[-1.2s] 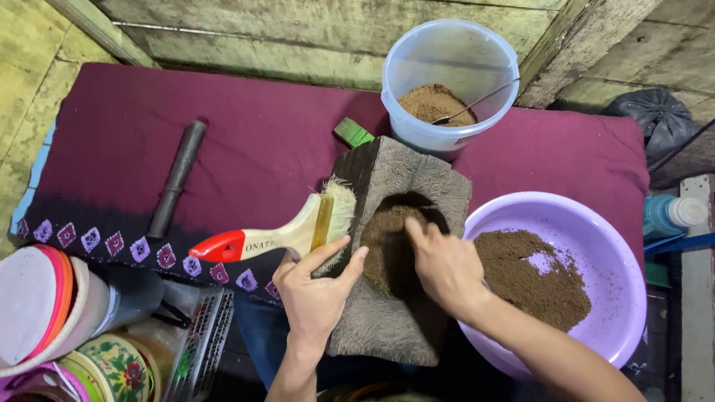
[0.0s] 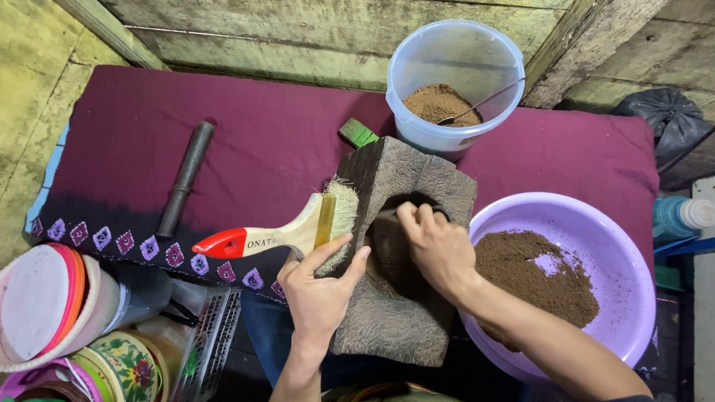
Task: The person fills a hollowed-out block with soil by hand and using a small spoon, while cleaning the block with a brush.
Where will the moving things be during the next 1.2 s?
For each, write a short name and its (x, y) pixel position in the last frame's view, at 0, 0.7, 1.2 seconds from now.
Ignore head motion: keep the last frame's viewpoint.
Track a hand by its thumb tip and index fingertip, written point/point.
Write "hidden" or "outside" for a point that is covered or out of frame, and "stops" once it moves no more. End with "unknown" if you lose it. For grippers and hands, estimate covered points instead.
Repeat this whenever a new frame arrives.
right hand: (420, 219)/(415, 213) (422, 233)/(411, 219) (439, 233)/(421, 214)

